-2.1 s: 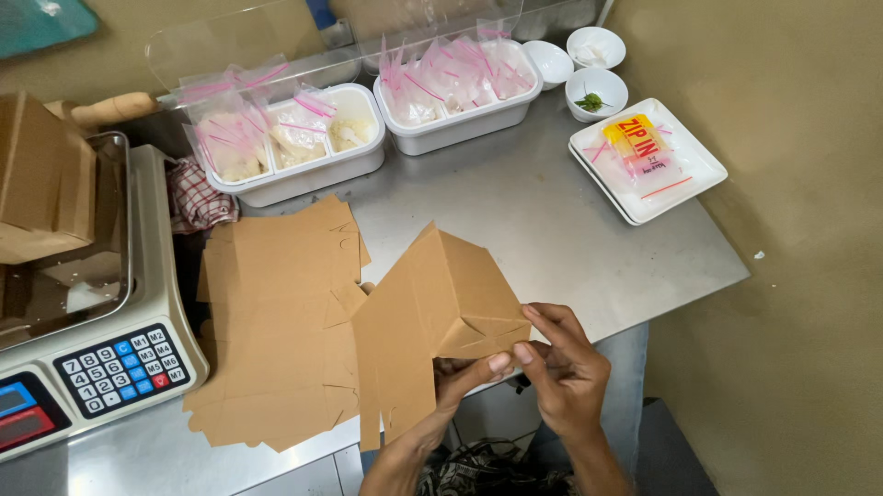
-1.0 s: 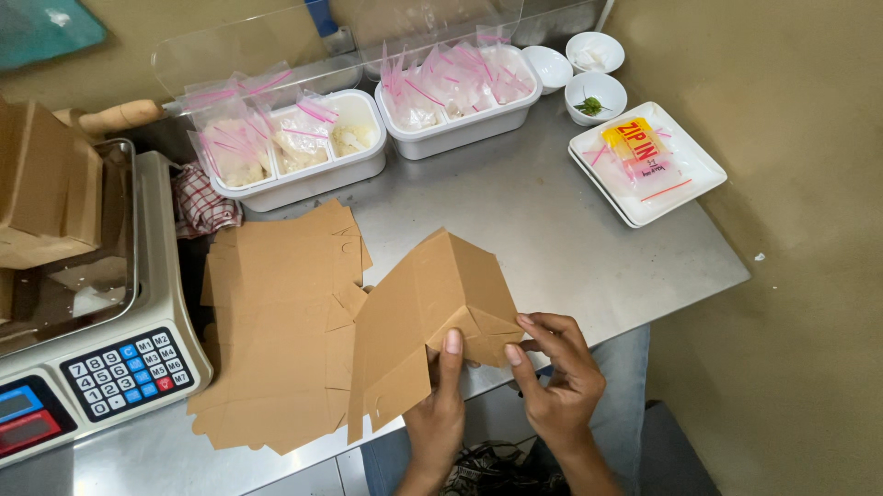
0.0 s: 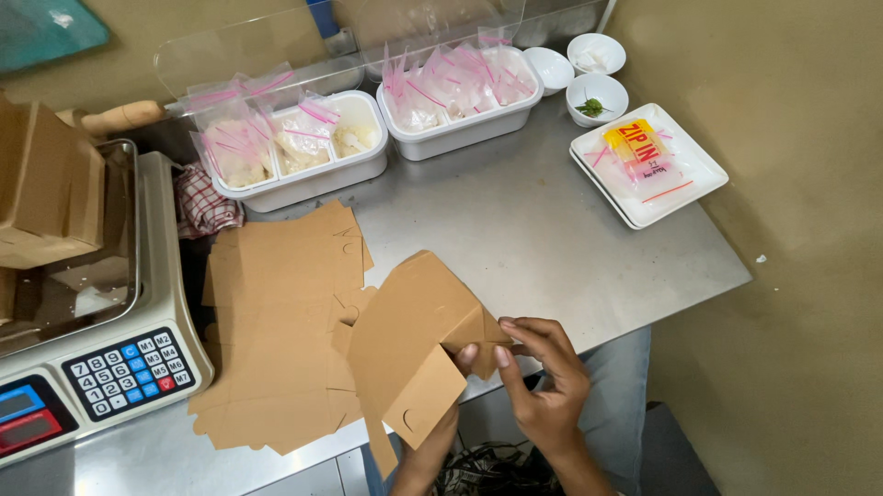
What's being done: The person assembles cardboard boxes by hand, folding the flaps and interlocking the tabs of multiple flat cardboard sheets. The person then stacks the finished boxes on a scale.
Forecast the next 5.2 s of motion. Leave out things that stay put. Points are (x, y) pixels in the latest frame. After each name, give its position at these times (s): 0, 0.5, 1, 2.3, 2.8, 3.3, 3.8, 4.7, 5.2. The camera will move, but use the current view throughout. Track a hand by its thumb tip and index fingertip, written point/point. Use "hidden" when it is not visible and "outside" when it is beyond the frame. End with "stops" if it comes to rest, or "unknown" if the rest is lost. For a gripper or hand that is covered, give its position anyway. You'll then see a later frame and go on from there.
brown cardboard box: (421, 338) (457, 339) (467, 324) (471, 303) (472, 298) (477, 308) (475, 309) (495, 316) (500, 315)
left hand: outside/(450, 469) (499, 400)/(491, 355) (510, 408)/(515, 395) (504, 360)/(503, 360) (499, 354)/(497, 359) (508, 368)/(503, 372) (508, 367)/(513, 360) (519, 372)/(518, 366) (521, 377)/(519, 373)
right hand: (502, 349)/(505, 324) (512, 363)/(542, 290) (551, 265)/(559, 302) (537, 346)/(537, 350) (536, 350)/(533, 339) (546, 348)/(543, 347) (541, 348)/(539, 345) (545, 351)/(546, 269) (542, 365)/(545, 254)

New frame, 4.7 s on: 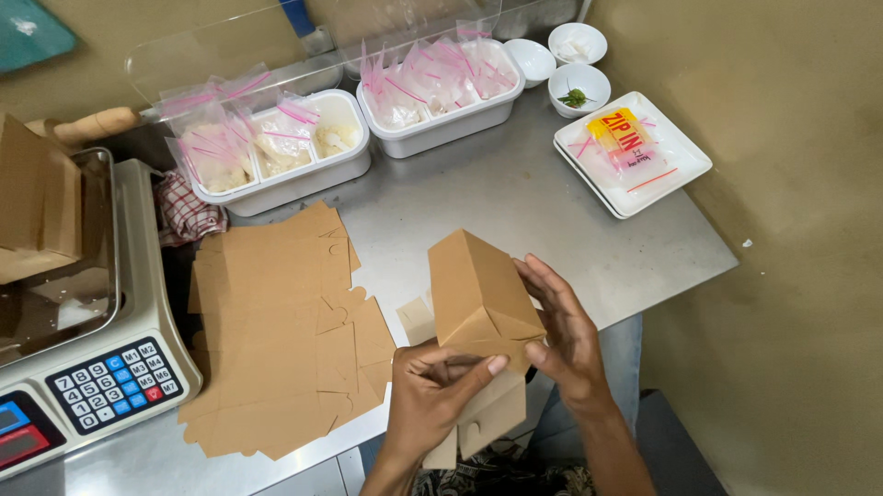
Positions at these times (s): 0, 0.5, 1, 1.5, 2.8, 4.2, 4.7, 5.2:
brown cardboard box: (480, 310) (485, 309) (484, 311) (485, 317) (486, 298) (463, 249) (442, 259) (442, 259)
left hand: (506, 364)/(505, 359) (508, 370)/(506, 366) (464, 341)/(470, 352) (481, 359)/(478, 351) (397, 296)/(427, 268) (503, 294)/(512, 280) (500, 303)/(503, 295) (491, 321)/(503, 295)
right hand: (530, 343)/(530, 261) (526, 357)/(529, 246) (524, 359)/(534, 251) (531, 355)/(534, 253) (499, 382)/(613, 291) (562, 264)/(554, 263) (518, 312)/(518, 292) (513, 314)/(510, 296)

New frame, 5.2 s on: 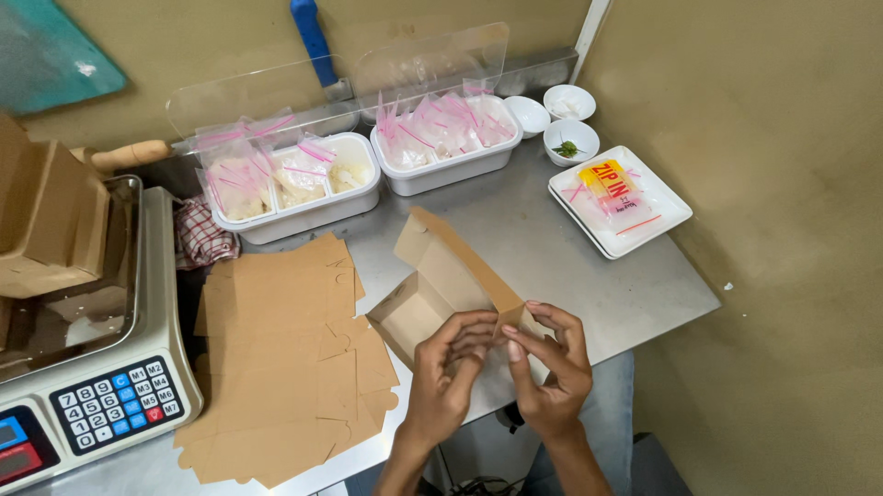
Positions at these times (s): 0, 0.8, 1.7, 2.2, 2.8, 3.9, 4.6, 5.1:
brown cardboard box: (447, 287) (436, 298) (424, 303) (422, 308) (423, 301) (419, 291) (426, 283) (426, 283)
left hand: (491, 345)/(503, 322) (490, 344)/(493, 339) (481, 348)/(482, 345) (481, 351)/(482, 348) (474, 349)/(471, 340) (469, 347)/(462, 326) (470, 328)/(476, 320) (474, 326)/(461, 316)
right hand: (512, 341)/(510, 324) (520, 344)/(512, 339) (501, 342)/(496, 336) (500, 341)/(496, 336) (487, 344)/(487, 335) (481, 356)/(473, 329) (490, 357)/(499, 316) (484, 358)/(496, 318)

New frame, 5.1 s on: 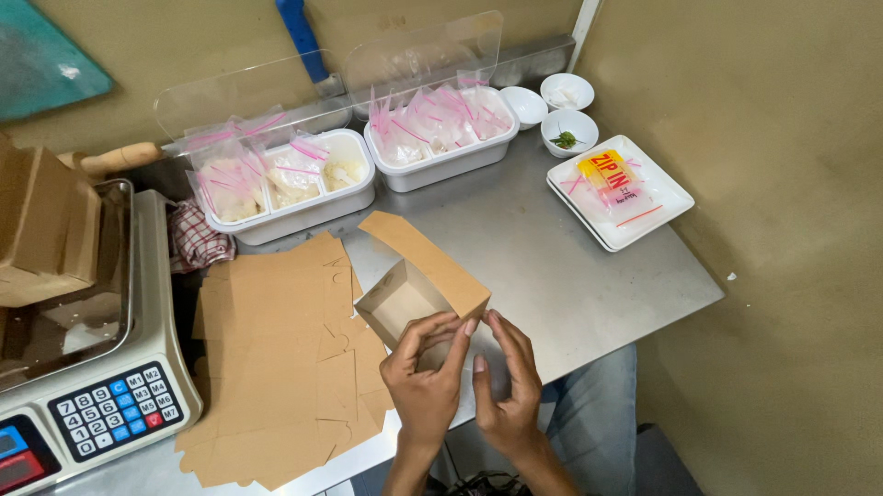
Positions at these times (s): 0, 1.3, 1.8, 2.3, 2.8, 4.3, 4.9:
brown cardboard box: (421, 284) (498, 336) (490, 322) (512, 311) (511, 309) (519, 319) (518, 329)
left hand: (471, 327)/(457, 317) (419, 357)/(387, 311) (411, 331)/(417, 300) (450, 355)/(459, 333) (466, 366)/(468, 353) (463, 370)/(462, 354) (459, 371)/(458, 359)
right hand: (482, 358)/(493, 318) (547, 295)/(548, 271) (567, 311)/(584, 266) (499, 361)/(495, 357) (501, 356)/(496, 364) (486, 368)/(487, 354) (484, 374)/(481, 365)

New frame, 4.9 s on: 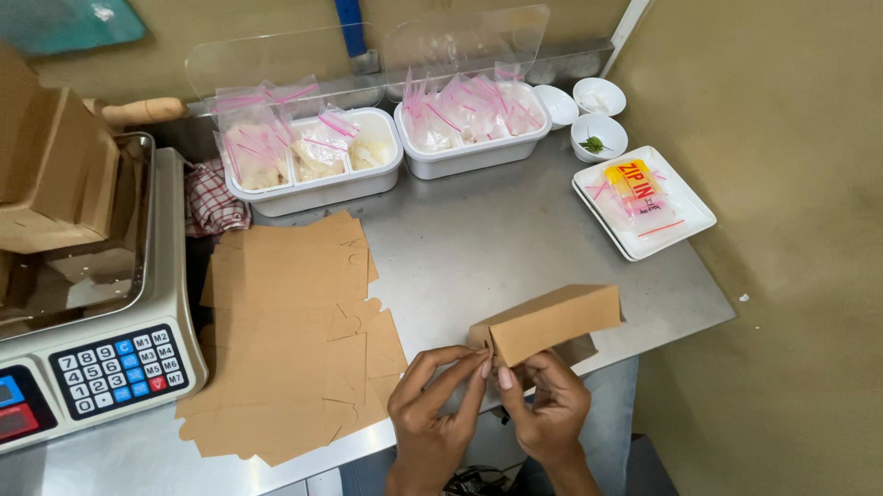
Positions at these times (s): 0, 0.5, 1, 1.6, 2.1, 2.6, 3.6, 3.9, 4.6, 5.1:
brown cardboard box: (546, 328) (558, 338) (551, 332) (518, 342) (506, 355) (491, 350) (506, 326) (521, 324) (514, 331) (510, 328)
left hand: (485, 364)/(486, 352) (489, 370)/(490, 356) (494, 369)/(495, 353) (452, 329)/(453, 316) (447, 323)/(443, 308) (435, 317)/(432, 297) (524, 401)/(434, 292) (529, 398)/(442, 292) (542, 410)/(469, 292) (534, 392)/(459, 285)
right hand: (505, 370)/(502, 361) (507, 365)/(506, 352) (504, 366)/(499, 356) (541, 412)/(521, 389) (550, 383)/(563, 333) (523, 385)/(540, 339) (542, 360)/(560, 325) (582, 358)/(585, 329) (546, 367)/(556, 334) (537, 371)/(547, 339)

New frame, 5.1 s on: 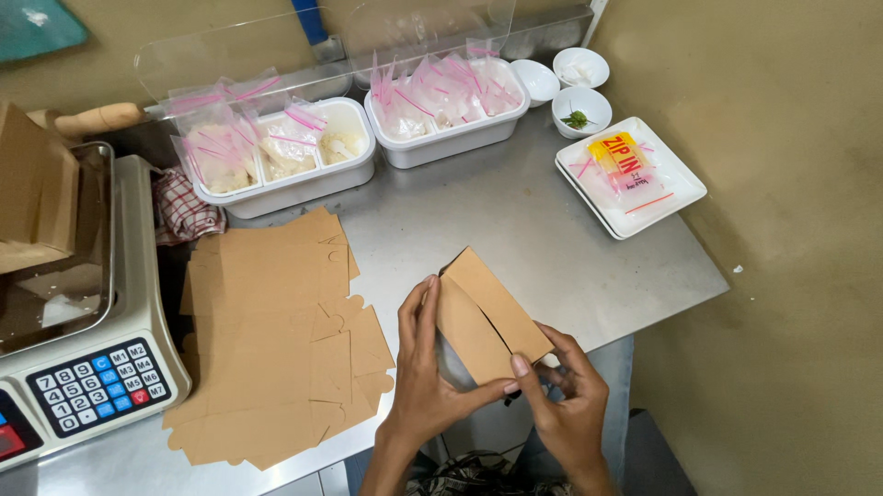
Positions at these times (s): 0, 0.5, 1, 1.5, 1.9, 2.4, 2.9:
brown cardboard box: (490, 318) (488, 319) (488, 320) (491, 320) (484, 330) (463, 337) (425, 403)
left hand: (516, 383)/(433, 278) (512, 379)/(434, 276) (509, 372)/(434, 278) (509, 364)/(435, 279) (510, 390)/(431, 285) (432, 426)/(391, 305) (368, 495)/(341, 400)
right hand: (520, 360)/(530, 327) (519, 366)/(533, 331) (523, 364)/(534, 329) (534, 355)/(538, 323) (522, 365)/(519, 322) (465, 393)/(488, 325) (506, 376)/(478, 349)

